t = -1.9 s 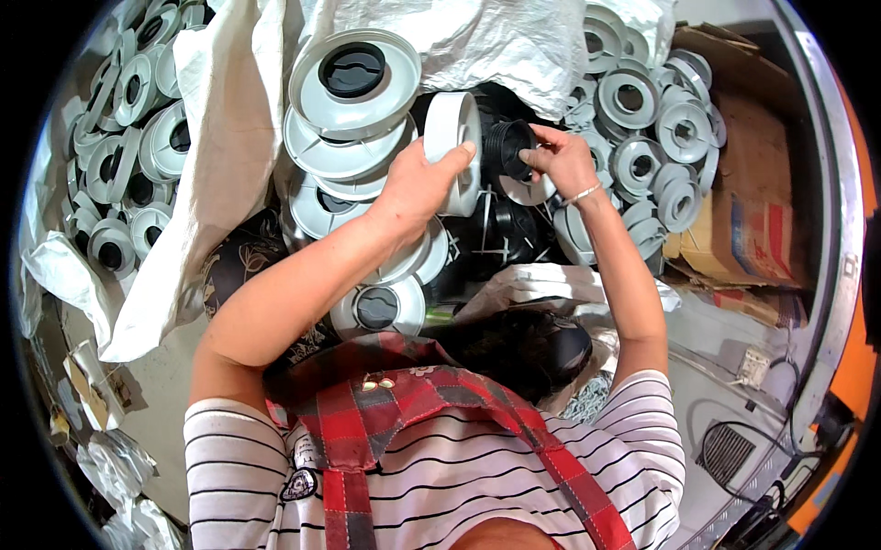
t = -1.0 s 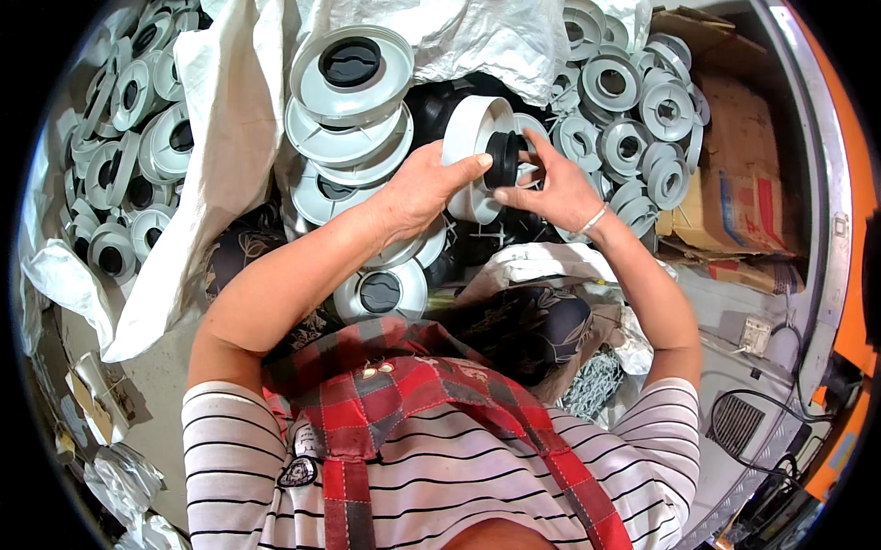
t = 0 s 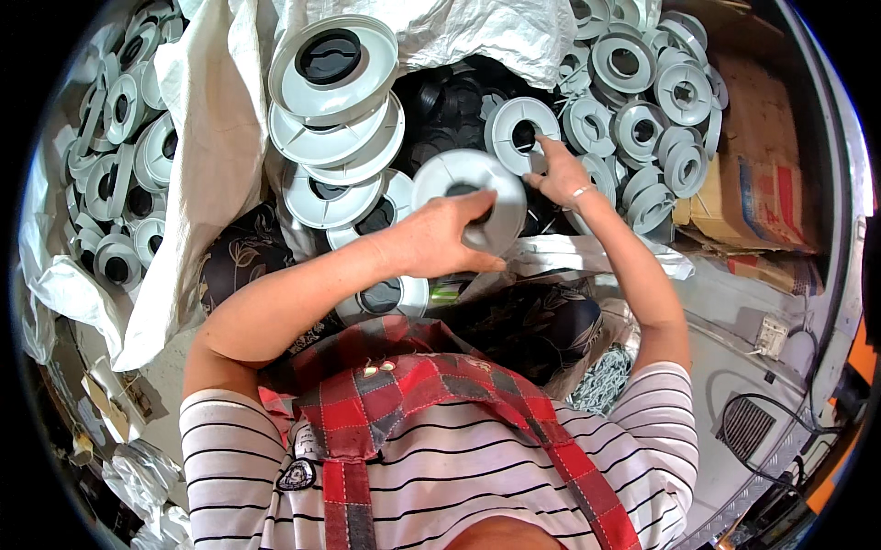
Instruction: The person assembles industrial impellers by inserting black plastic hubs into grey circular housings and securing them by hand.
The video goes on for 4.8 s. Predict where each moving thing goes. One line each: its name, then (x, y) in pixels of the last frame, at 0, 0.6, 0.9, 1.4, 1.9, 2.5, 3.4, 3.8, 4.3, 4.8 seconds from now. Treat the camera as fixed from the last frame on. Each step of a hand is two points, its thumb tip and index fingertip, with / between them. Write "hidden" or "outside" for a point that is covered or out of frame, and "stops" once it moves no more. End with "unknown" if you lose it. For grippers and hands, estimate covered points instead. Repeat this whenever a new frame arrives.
grey circular housing: (468, 199) (463, 240) (463, 240) (463, 240) (463, 240) (463, 240) hidden hidden hidden hidden
black plastic hub: (468, 202) (469, 238) (469, 238) (469, 238) (469, 238) (469, 238) hidden hidden hidden hidden
grey circular housing: (523, 135) (538, 135) (496, 131) (422, 126) (486, 159) (496, 156) (477, 237) stops
black plastic hub: hidden hidden hidden (503, 106) (517, 165) (518, 167) (485, 236) stops
grey circular housing: hidden hidden hidden hidden hidden hidden (465, 103) (440, 86) (487, 138) (492, 139)
left hand: (492, 246)/(491, 184) (457, 152)/(448, 145) (460, 133)/(441, 116) (448, 120)/(443, 118) (488, 145)/(496, 158) (499, 168)/(506, 168) (477, 118)/(476, 107) (464, 95)/(453, 90) (482, 116)/(491, 136) (499, 143)/(509, 144)
right hand: (523, 173)/(538, 143) (517, 158)/(534, 126) (555, 86)/(512, 100) (510, 95)/(513, 91) (510, 199)/(519, 127) (518, 172)/(524, 167) (507, 159)/(522, 111) (517, 114)/(520, 110) (508, 176)/(522, 110) (527, 155)/(525, 174)

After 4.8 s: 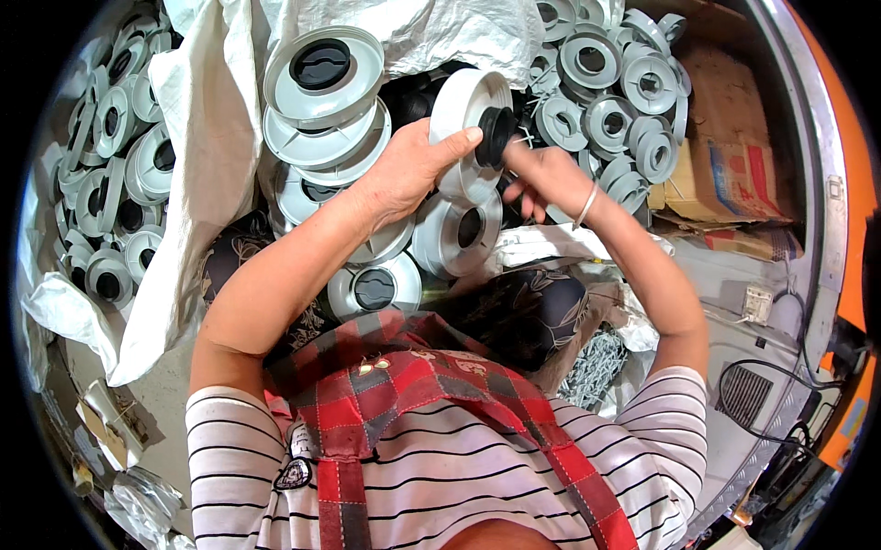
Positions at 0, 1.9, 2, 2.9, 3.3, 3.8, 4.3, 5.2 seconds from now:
grey circular housing: (471, 135) (494, 228) stops
black plastic hub: (494, 137) (500, 226) stops
grey circular housing: hidden (458, 122) (458, 124) (466, 144) (471, 132) (405, 181) (392, 212) (392, 212)
black plastic hub: hidden (487, 122) (487, 126) (494, 154) (493, 140) (410, 183) (391, 210) (391, 210)
black plastic hub: hidden hidden hidden hidden hidden hidden (543, 133) (473, 100)
left hand: (480, 133)/(488, 135) (456, 103)/(467, 109) (457, 104)/(467, 111) (469, 129)/(482, 132) (476, 135)/(481, 132) (447, 223)/(432, 169) (440, 153)/(425, 131) (431, 96)/(441, 89)
right hand: (504, 145)/(504, 165) (480, 154)/(491, 91) (484, 159)/(489, 95) (500, 186)/(490, 123) (486, 142)/(494, 152) (541, 138)/(557, 121) (538, 144)/(547, 133) (467, 123)/(485, 65)

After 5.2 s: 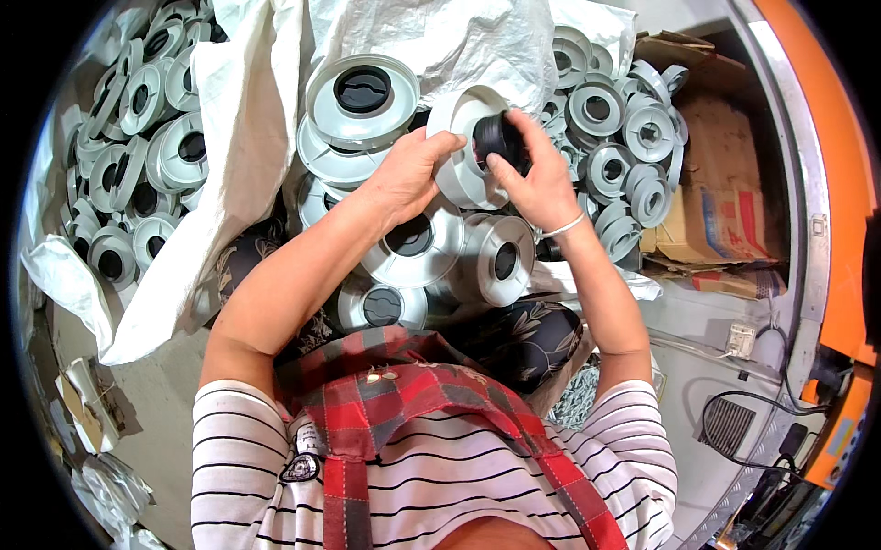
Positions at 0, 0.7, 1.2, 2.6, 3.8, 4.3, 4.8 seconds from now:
grey circular housing: (471, 146) (486, 163) (476, 182) (369, 60) (360, 54) stops
black plastic hub: (498, 143) (510, 175) (502, 186) (370, 87) (360, 46) stops
grey circular housing: hidden hidden hidden (615, 229) (425, 120) (476, 140) (491, 148)
black plastic hub: hidden hidden hidden hidden hidden (501, 151) (521, 153)
left hand: (463, 135)/(471, 129) (484, 149)/(491, 155) (477, 137)/(481, 164) (427, 92)/(405, 40) (459, 110)/(440, 111) (479, 117)/(490, 128) (481, 126)/(499, 137)
right hand: (490, 163)/(511, 112) (517, 199)/(504, 149) (505, 213)/(497, 157) (602, 211)/(629, 223) (443, 147)/(460, 130) (507, 132)/(508, 120) (521, 150)/(532, 135)

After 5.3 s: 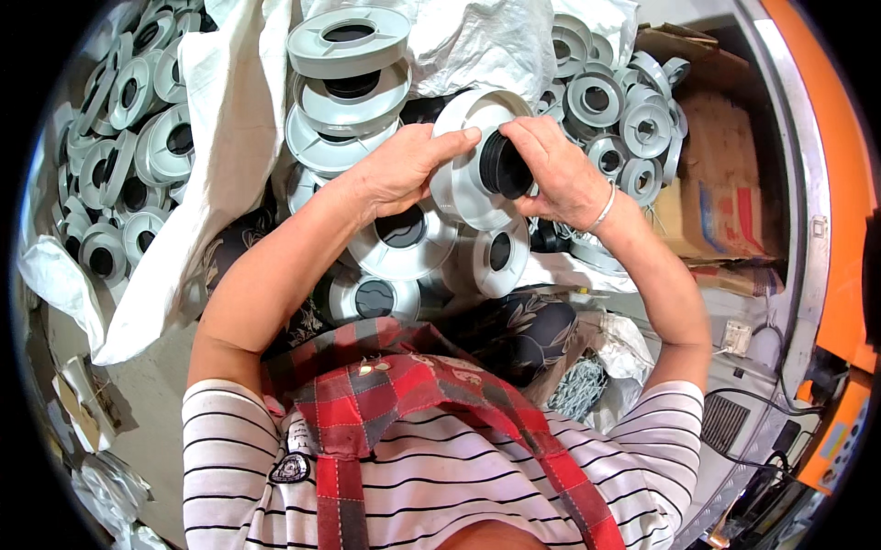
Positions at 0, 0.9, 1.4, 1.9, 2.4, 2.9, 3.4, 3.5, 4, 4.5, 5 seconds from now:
grey circular housing: (480, 157) (403, 255) stops
black plastic hub: (505, 164) (403, 256) stops
grey circular housing: hidden (512, 173) (420, 99) (458, 117) (467, 142) (465, 139) (477, 150) (478, 140) (452, 143) (426, 123) (426, 123)
black plastic hub: hidden hidden hidden (487, 122) (492, 150) (488, 151) (501, 159) (501, 142) (451, 142) hidden hidden
grey circular housing: hidden hidden hidden hidden hidden hidden hidden hidden (543, 166) (455, 154) (448, 136)
left hand: (476, 132)/(488, 149) (469, 192)/(452, 179) (446, 101)/(428, 102) (471, 108)/(467, 111) (469, 116)/(480, 127) (472, 129)/(478, 129) (489, 126)/(490, 140) (486, 146)/(483, 144) (471, 214)/(467, 157) (454, 116)/(457, 129) (477, 125)/(466, 139)
right hand: (522, 196)/(506, 127) (493, 192)/(509, 171) (446, 140)/(460, 106) (470, 153)/(488, 87) (511, 181)/(479, 135) (487, 182)/(485, 120) (496, 187)/(493, 129) (493, 163)/(491, 141) (530, 160)/(550, 148) (496, 183)/(494, 155) (510, 162)/(511, 159)

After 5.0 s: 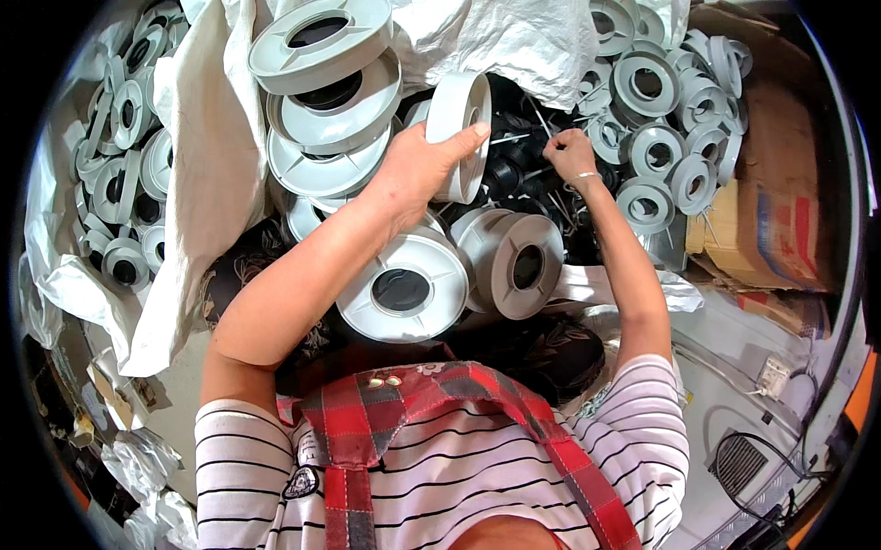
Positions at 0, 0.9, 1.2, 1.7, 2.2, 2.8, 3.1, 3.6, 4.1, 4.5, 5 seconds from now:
grey circular housing: (460, 135) (508, 160) (501, 143) (470, 151) (467, 129) (464, 104) (464, 104) (464, 104) hidden hidden hidden
black plastic hub: hidden (540, 172) (530, 159) (482, 146) hidden hidden hidden hidden hidden hidden hidden
grey circular housing: hidden hidden hidden (636, 206) (503, 143) (509, 152) (514, 180) (532, 149) (457, 136) stops
black plastic hub: hidden hidden hidden hidden hidden (544, 158) (538, 190) (508, 168) (481, 150) hidden hidden
grey circular housing: hidden hidden hidden hidden hidden hidden hidden hidden (641, 223) (508, 180) (514, 179)
left hand: (486, 127)/(477, 142) (505, 155)/(521, 158) (520, 161)/(528, 161) (488, 210)/(500, 159) (501, 144)/(508, 144) (512, 140)/(528, 144) (504, 147)/(522, 165) (513, 210)/(517, 134) (512, 186)/(508, 159) (496, 151)/(506, 159) (512, 148)/(523, 157)
right hand: (545, 153)/(548, 149) (533, 202)/(543, 132) (525, 168)/(539, 152) (647, 202)/(656, 189) (567, 125)/(564, 134) (528, 192)/(552, 124) (546, 224)/(527, 166) (555, 184)/(515, 216) (621, 246)/(637, 229) (584, 194)/(605, 173) (606, 167)/(609, 180)

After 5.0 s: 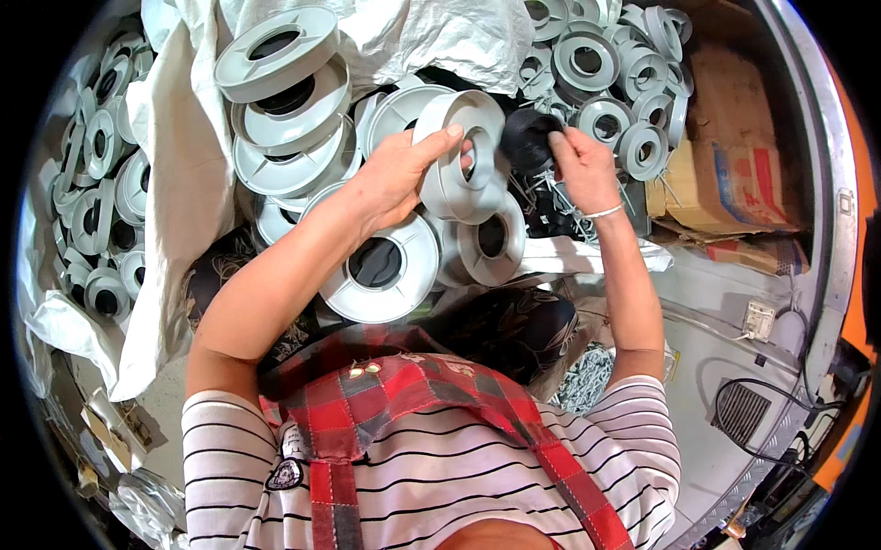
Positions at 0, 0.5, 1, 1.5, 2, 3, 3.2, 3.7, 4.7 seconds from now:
grey circular housing: (461, 155) (460, 162) (464, 179) (471, 128) (440, 111) (427, 180) stops
black plastic hub: (530, 140) (494, 164) (492, 185) (500, 142) (442, 110) hidden hidden hidden hidden
grey circular housing: hidden hidden hidden hidden hidden (456, 102) (444, 103) (465, 117) (463, 135)
black plastic hub: hidden hidden hidden hidden hidden hidden hidden (491, 158) (501, 135)
left hand: (455, 127)/(469, 136) (454, 126)/(476, 142) (458, 137)/(477, 152) (477, 186)/(464, 131) (431, 165)/(447, 107) (441, 100)/(453, 96) (438, 97)/(447, 98) (458, 116)/(474, 121) (456, 131)/(478, 135)
right hand: (552, 139)/(556, 151) (495, 204)/(498, 122) (519, 217)/(480, 156) (502, 149)/(477, 191) (587, 182)/(606, 159) (564, 157)/(566, 153) (501, 184)/(506, 174) (487, 147)/(497, 103) (497, 168)/(505, 108)

